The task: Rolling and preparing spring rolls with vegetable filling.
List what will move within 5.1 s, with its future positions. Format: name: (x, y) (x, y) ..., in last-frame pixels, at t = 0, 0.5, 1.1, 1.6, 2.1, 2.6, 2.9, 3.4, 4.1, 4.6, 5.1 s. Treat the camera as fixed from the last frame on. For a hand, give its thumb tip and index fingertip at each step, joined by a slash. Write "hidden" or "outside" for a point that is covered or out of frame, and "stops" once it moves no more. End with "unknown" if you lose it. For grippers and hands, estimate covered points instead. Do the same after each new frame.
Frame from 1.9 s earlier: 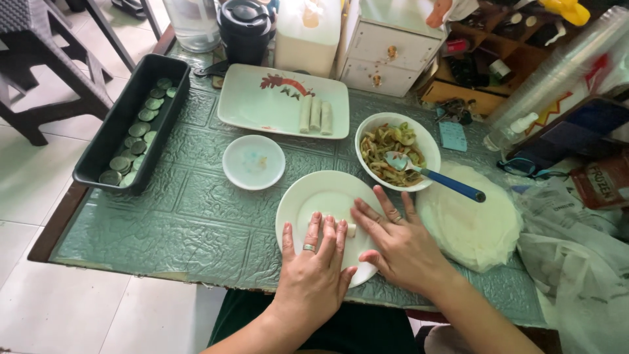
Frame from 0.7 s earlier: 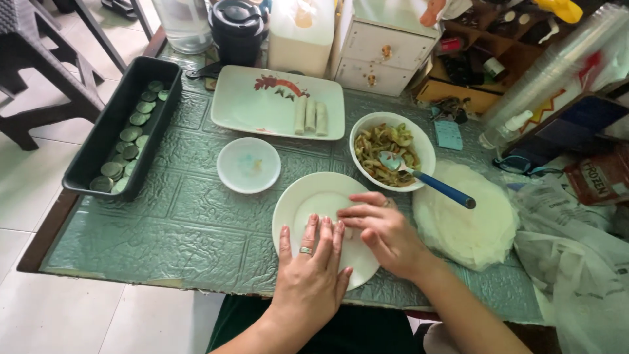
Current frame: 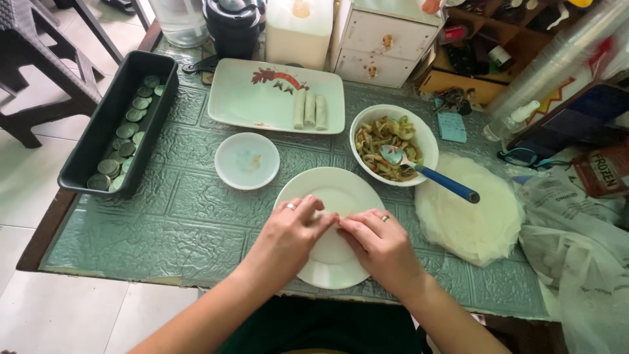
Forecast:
rolled spring roll: (328, 218) (333, 207) (337, 203) (338, 201) (346, 216) (332, 124) (285, 103) (291, 103) stops
thin round spring roll wrapper: hidden hidden hidden hidden hidden hidden hidden hidden (558, 214) (383, 241) (361, 218)
left hand: (319, 230)/(335, 215) (313, 200)/(314, 204) (325, 204)/(324, 210) (325, 208)/(325, 208) (334, 229)/(335, 220) (325, 146)/(327, 132) (279, 108)/(294, 87) (290, 101)/(296, 84) (353, 219)/(355, 178) (376, 233)/(382, 212) (336, 203)/(328, 220)
right hand: (340, 229)/(341, 223) (352, 213)/(344, 207) (352, 210)/(342, 204) (344, 215)/(345, 199) (367, 214)/(369, 191) (394, 214)/(391, 199) (390, 217)/(386, 203) (414, 228)/(414, 214) (594, 225)/(593, 221) (402, 262)/(421, 200) (399, 206)/(389, 197)

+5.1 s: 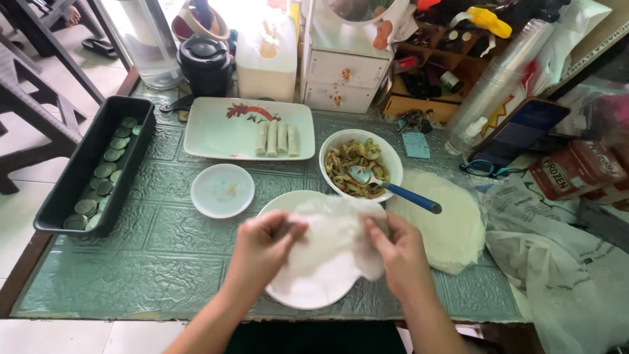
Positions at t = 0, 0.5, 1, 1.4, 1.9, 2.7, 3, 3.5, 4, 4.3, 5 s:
thin round spring roll wrapper: (332, 239) (308, 234) (303, 236) (312, 248) stops
blue-handled spoon: (393, 188) (393, 188) (393, 188) (391, 188) (414, 168) (409, 178) (408, 178) (406, 183) (401, 184) (406, 182) (408, 176)
left hand: (306, 226)/(300, 243) (283, 259)/(288, 256) (293, 288)/(285, 274) (306, 308)/(299, 271) (308, 306)/(299, 271) (326, 211)/(323, 186) (329, 202)/(326, 184) (329, 201)/(329, 186) (328, 202)/(328, 186) (326, 203)/(327, 187) (308, 214)/(311, 196)
right hand: (367, 225)/(359, 218) (351, 252)/(337, 250) (359, 274)/(343, 247) (397, 198)/(402, 190) (417, 168)/(410, 164) (409, 176)/(406, 175) (407, 179)/(405, 177) (413, 186)/(405, 181) (403, 184)/(399, 181) (412, 186)/(407, 178) (411, 179)/(406, 175)

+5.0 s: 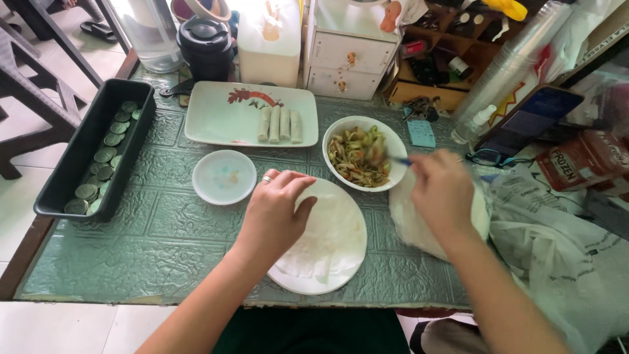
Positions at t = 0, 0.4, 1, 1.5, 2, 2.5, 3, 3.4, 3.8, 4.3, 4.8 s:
blue-handled spoon: (413, 162) (410, 171) (410, 169) (443, 142) (447, 138) (428, 157) (438, 158) (458, 150) (386, 224) (387, 255) (421, 210)
portion of vegetable filling: hidden hidden (370, 153) (397, 122) (394, 117) (379, 139) (384, 139) (392, 127) (316, 206) (324, 241) (317, 245)
left hand: (310, 200)/(314, 181) (324, 200)/(328, 179) (354, 151)/(356, 148) (398, 113)/(383, 108) (379, 97)/(391, 83) (369, 133)/(363, 126) (360, 117)/(358, 115) (326, 126)/(344, 105) (257, 186)/(266, 160) (317, 250)/(321, 233) (317, 251)/(323, 241)
right hand: (416, 166)/(411, 162) (416, 174)/(408, 168) (415, 171)/(409, 165) (448, 142)/(440, 136) (458, 139)/(449, 133) (431, 157)/(426, 151) (446, 160)/(439, 153) (467, 151)/(456, 144) (393, 230)/(382, 219) (397, 259)/(388, 250) (432, 216)/(427, 207)

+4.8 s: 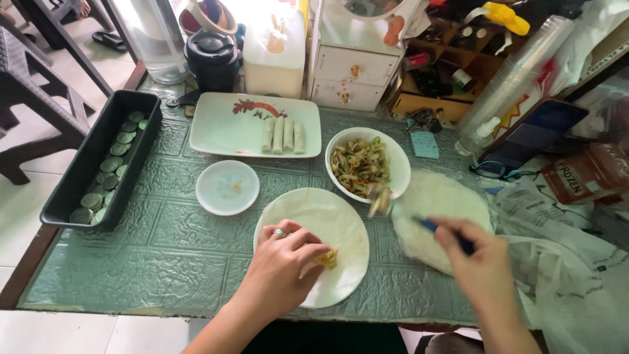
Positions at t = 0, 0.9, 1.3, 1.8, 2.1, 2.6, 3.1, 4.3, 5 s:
blue-handled spoon: (427, 224) (424, 163) (439, 172) (408, 180) (401, 186) (434, 183) (410, 177) (420, 183) (412, 183)
left hand: (321, 264)/(328, 253) (288, 252)/(292, 238) (288, 253)/(292, 239) (285, 249)/(288, 237) (285, 249)/(290, 232) (286, 249)/(290, 233) (285, 249)/(289, 233) (280, 246)/(285, 234) (276, 246)/(282, 235)
right hand: (439, 231)/(433, 221) (432, 166)/(427, 158) (451, 181)/(438, 166) (410, 183)/(407, 180) (414, 191)/(406, 185) (441, 187)/(435, 179) (418, 180)/(407, 171) (420, 183)/(419, 173) (355, 163)/(358, 161)

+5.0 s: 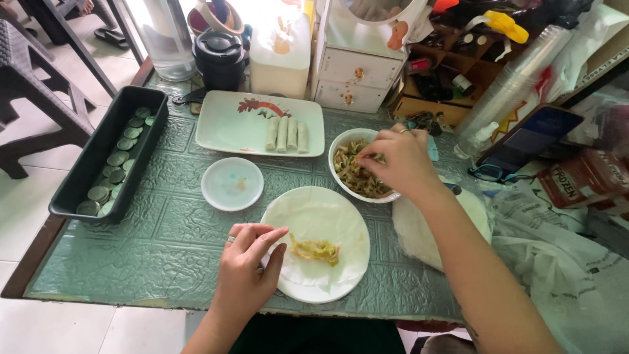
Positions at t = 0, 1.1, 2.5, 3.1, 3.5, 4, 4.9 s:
orange carrot strip: hidden (313, 238) (307, 253) (310, 261) (314, 262) (313, 261) (307, 259)
left hand: (281, 243)/(286, 231) (278, 244)/(282, 232) (303, 271)/(305, 249) (308, 257)/(297, 261) (312, 256)/(303, 262) (305, 271)/(311, 254) (300, 264)/(308, 251)
right hand: (357, 163)/(360, 161) (314, 240)/(314, 239) (321, 275)/(322, 243) (332, 268)/(330, 255) (339, 262)/(337, 258) (331, 268)/(321, 249) (344, 267)/(336, 246)

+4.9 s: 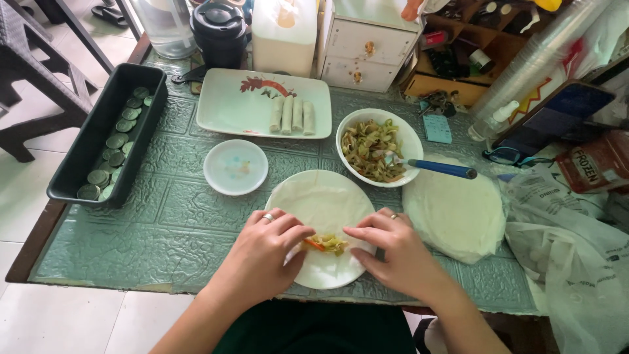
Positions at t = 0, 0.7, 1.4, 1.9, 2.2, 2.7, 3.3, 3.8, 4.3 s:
thin orange carrot strip: hidden hidden hidden (341, 205) (311, 235) (326, 242) (326, 242) (325, 239) hidden
left hand: (305, 248)/(313, 235) (289, 246)/(307, 230) (276, 245)/(295, 230) (278, 243)/(292, 226) (297, 251)/(303, 230) (317, 248)/(322, 239) (310, 247)/(315, 242) (314, 254)/(312, 252) (320, 244)/(317, 249)
right hand: (351, 251)/(342, 230) (362, 159)/(360, 157) (369, 156)/(365, 154) (355, 209)/(354, 205) (321, 241)/(324, 241) (344, 252)/(334, 240) (338, 265)/(336, 267) (341, 249)/(342, 254) (339, 249)/(334, 247)

